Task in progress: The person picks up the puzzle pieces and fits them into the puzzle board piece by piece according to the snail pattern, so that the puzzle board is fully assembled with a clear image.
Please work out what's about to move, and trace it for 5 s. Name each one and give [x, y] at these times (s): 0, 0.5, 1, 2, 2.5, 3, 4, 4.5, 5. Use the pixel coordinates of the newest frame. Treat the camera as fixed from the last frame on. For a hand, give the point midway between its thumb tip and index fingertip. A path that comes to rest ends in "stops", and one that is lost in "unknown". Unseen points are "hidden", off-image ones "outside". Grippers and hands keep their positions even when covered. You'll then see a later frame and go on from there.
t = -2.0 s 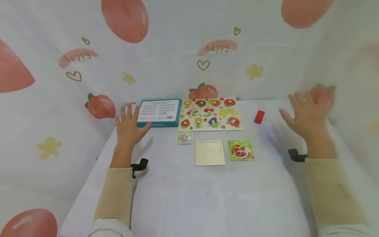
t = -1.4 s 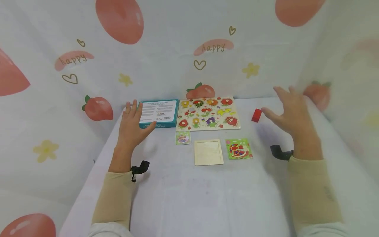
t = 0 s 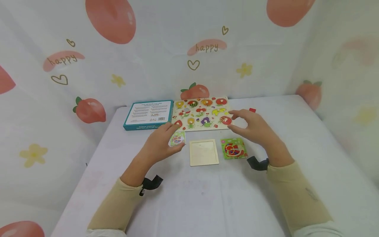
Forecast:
green corner puzzle piece with pink spot: [225, 142] [225, 142] [225, 142] [226, 141] [227, 135] [225, 127] [210, 124] [197, 135] [195, 140]
left hand: [181, 136] [186, 147] [190, 154] stops
right hand: [228, 121] [222, 134] [222, 141] [223, 143] [226, 137] [224, 129] [209, 125] [196, 135] [194, 140]

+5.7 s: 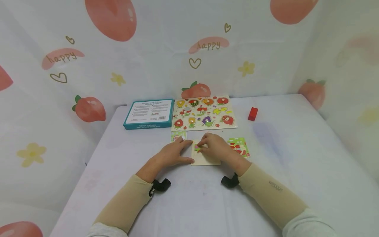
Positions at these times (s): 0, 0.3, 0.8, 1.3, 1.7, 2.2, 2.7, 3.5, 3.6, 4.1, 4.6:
right hand: [197, 149] [196, 150] [197, 147] [205, 135] [211, 130] [222, 122] [234, 119] [238, 128] [237, 131] [233, 139] [231, 143]

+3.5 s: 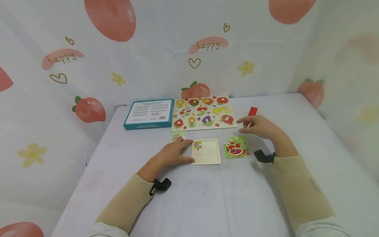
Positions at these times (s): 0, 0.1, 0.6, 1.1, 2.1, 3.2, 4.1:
green edge puzzle piece with red tab: [235, 140] [235, 140] [234, 140] [234, 140] [237, 130] [232, 115] [208, 129]
right hand: [238, 128] [237, 130] [233, 139] [231, 142] [235, 132] [231, 118] [206, 131]

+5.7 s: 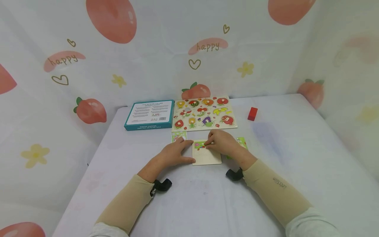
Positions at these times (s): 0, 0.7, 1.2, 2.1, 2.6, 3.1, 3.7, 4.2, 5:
green corner puzzle piece with pale dots: [242, 140] [242, 140] [242, 140] [242, 140] [242, 140] [241, 139] [244, 138] [247, 127] [239, 120]
right hand: [204, 149] [207, 139] [216, 130] [238, 128] [240, 139] [241, 142] [245, 139] [248, 129] [241, 122]

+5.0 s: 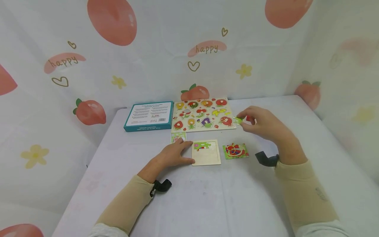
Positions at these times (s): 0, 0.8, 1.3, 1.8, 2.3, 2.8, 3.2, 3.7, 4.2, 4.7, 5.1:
green corner puzzle piece with pale dots: [238, 120] [222, 128] [216, 135] [213, 142] stops
right hand: [239, 122] [221, 130] [216, 140] [214, 146] [213, 150] [212, 150] [212, 151] [212, 151] [213, 151] [216, 148] [223, 143]

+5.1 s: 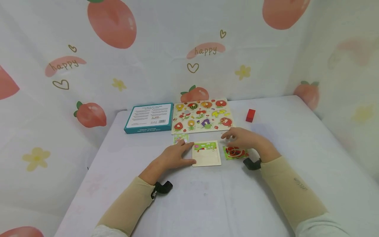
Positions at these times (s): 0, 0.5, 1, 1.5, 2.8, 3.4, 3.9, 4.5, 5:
red and green puzzle piece: [229, 149] [229, 149] [229, 149] [229, 148] [225, 123] [207, 134] [200, 141] [199, 153] [200, 152]
right hand: [223, 144] [227, 150] [227, 151] [227, 150] [224, 127] [207, 137] [200, 145] [199, 157] [199, 158]

